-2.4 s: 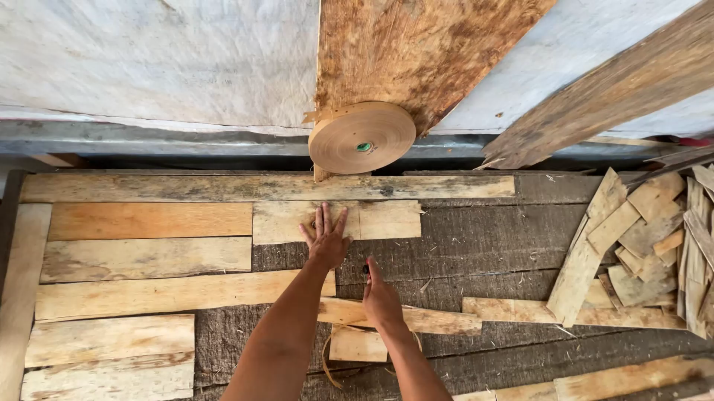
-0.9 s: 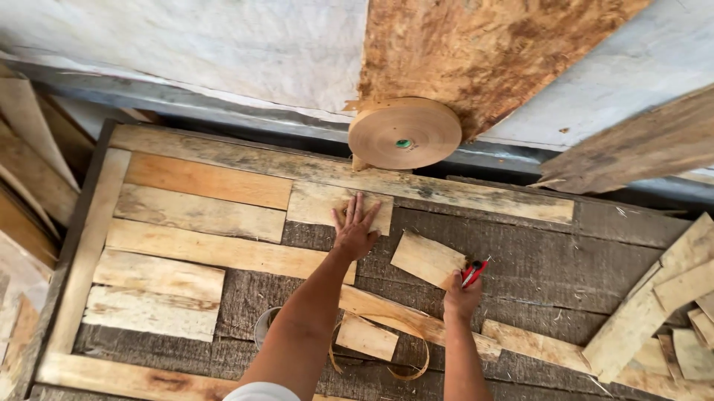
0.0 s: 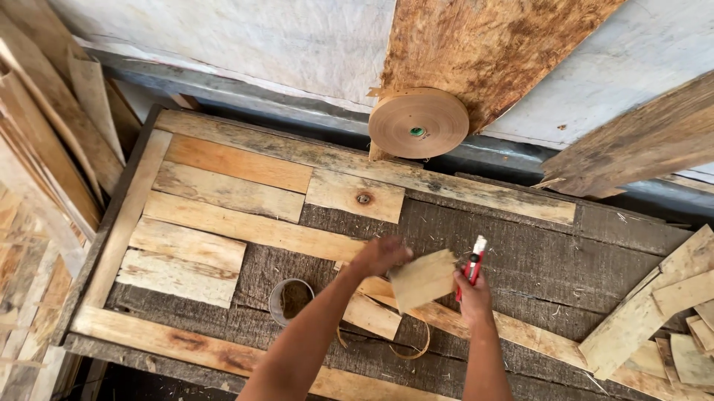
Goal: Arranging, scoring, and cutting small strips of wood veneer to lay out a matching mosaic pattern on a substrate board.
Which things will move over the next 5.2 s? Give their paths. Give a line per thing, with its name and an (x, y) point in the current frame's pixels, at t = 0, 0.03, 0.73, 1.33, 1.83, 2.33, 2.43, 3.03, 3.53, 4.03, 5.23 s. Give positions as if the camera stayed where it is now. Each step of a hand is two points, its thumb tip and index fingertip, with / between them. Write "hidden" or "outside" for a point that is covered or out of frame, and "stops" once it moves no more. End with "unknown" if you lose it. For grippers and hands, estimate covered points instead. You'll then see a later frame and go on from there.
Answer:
red utility knife: (472, 267) (468, 267) (444, 312) (454, 316) (416, 307) (409, 284) (404, 276) (403, 223) (388, 221) (382, 222) (375, 221)
small pale rectangular veneer piece: (424, 281) (419, 288) (397, 292) (393, 319) (385, 294) (357, 256) (355, 249) (362, 210) (347, 219) (341, 219) (338, 219)
left hand: (409, 252)/(400, 237) (414, 264)/(405, 249) (381, 289)/(385, 286) (374, 299)/(373, 292) (365, 308)/(363, 295) (347, 264)/(350, 266) (346, 258)/(348, 262) (303, 234)/(299, 217) (303, 238)/(300, 219) (303, 237)/(305, 222) (300, 237)/(304, 225)
right hand: (457, 272)/(461, 268) (453, 274)/(456, 270) (433, 318)/(429, 314) (437, 324)/(437, 318) (398, 310)/(402, 308) (400, 284)/(395, 281) (390, 278)/(389, 275) (387, 227)/(391, 225) (373, 229)/(378, 226) (369, 229)/(372, 227) (366, 230)/(370, 229)

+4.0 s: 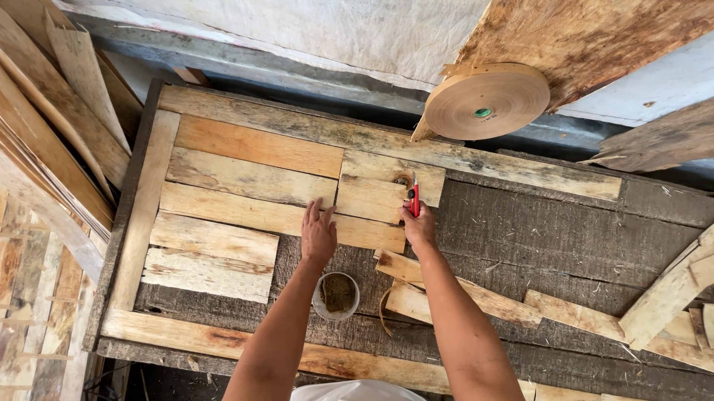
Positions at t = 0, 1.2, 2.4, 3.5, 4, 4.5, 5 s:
red utility knife: (414, 199) (409, 200) (413, 203) (410, 201) (407, 215) stops
left hand: (332, 222)/(332, 205) (329, 222)/(332, 209) (343, 232)/(346, 201) (327, 233)/(347, 201) (334, 230)/(349, 200) (341, 232)/(349, 201) (330, 233)/(353, 202)
right hand: (400, 208)/(404, 206) (399, 210)/(403, 208) (401, 211)/(406, 210) (400, 211)/(404, 213) (399, 226)/(406, 225) stops

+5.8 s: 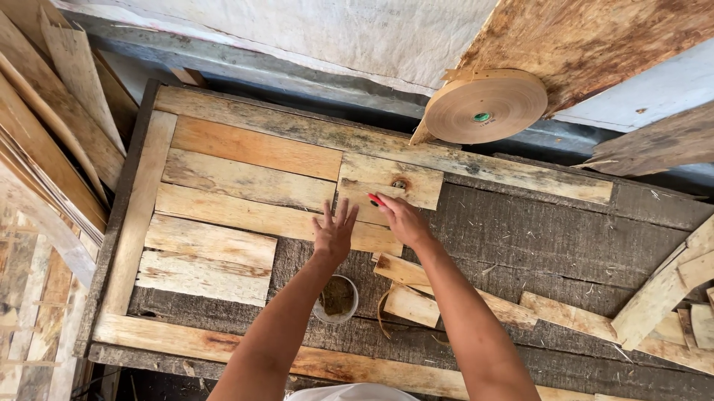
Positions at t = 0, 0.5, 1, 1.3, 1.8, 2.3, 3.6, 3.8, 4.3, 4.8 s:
red utility knife: (376, 200) (360, 199) (358, 198) (356, 198) (359, 198) (370, 198) (434, 211) (435, 201) (368, 184) (376, 186)
right hand: (383, 207)/(377, 194) (367, 205)/(361, 192) (364, 204)/(359, 191) (365, 203)/(358, 190) (370, 202)/(362, 192) (381, 205)/(374, 195) (443, 217)/(438, 208) (432, 210)/(439, 210) (378, 194)/(376, 184) (380, 194)/(387, 192)

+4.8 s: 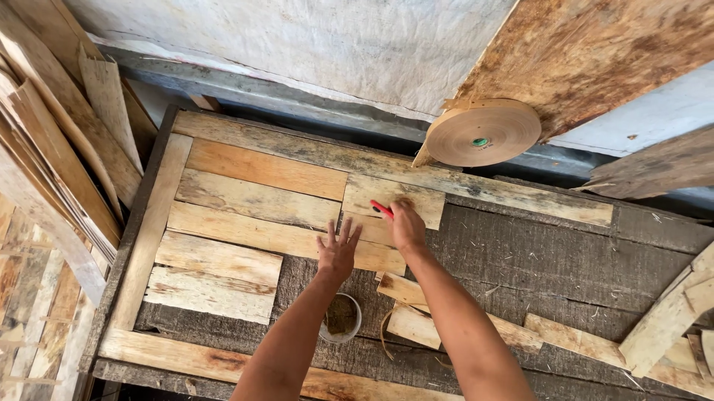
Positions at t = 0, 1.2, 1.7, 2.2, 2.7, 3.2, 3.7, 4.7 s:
red utility knife: (382, 208) (402, 229) (398, 232) (415, 227) (380, 226) (373, 219) (369, 218) (388, 223)
narrow veneer offcut strip: (382, 197) (440, 229) stops
right hand: (385, 216)/(392, 214) (399, 237)/(405, 237) (396, 239)/(402, 240) (408, 235)/(410, 236) (387, 236)/(382, 219) (385, 225)/(377, 217) (393, 220)/(375, 211) (394, 231)/(394, 224)

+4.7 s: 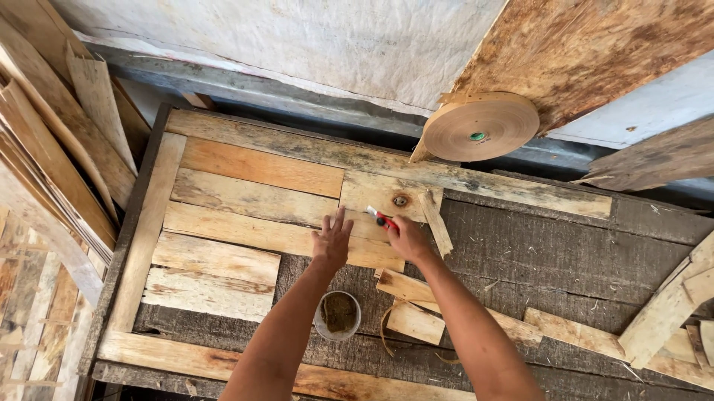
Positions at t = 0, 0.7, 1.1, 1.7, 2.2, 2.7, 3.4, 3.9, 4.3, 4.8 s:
red utility knife: (384, 219) (388, 220) (389, 222) (445, 209) (432, 199) (427, 201) (432, 202) (439, 243) (406, 252) (403, 254)
narrow veneer offcut strip: (436, 224) (436, 224) (436, 224) (432, 211) (424, 208) (424, 208) (424, 211) (433, 221) stops
right hand: (390, 227)/(390, 220) (394, 234)/(396, 218) (395, 234)/(398, 219) (440, 217)/(443, 217) (432, 210)/(438, 200) (429, 212)/(435, 202) (434, 212)/(437, 205) (440, 251)/(442, 246) (407, 261)/(411, 246) (405, 264)/(406, 250)

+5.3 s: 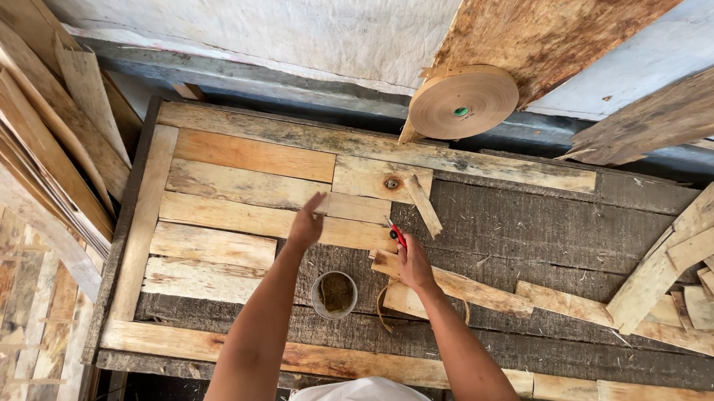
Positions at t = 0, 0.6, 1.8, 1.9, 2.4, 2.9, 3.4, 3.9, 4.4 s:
red utility knife: (398, 235) (398, 238) (401, 237) (401, 238) (406, 237) (443, 220) (452, 215) (484, 169) (480, 221)
narrow veneer offcut strip: (423, 205) (423, 205) (423, 205) (423, 205) (423, 205) (422, 204) (431, 202) (493, 147) hidden
left hand: (323, 216)/(326, 194) (308, 245)/(297, 215) (340, 237)/(324, 207) (340, 229)/(329, 201) (340, 224)/(333, 198) (350, 229)/(348, 214) (378, 213)/(377, 186) stops
right hand: (399, 245)/(400, 234) (399, 246)/(402, 236) (403, 248)/(405, 243) (403, 249)/(404, 243) (407, 246)/(408, 239) (428, 228)/(441, 230) (440, 224)/(444, 226) (475, 163)/(475, 161) (465, 226)/(463, 225)

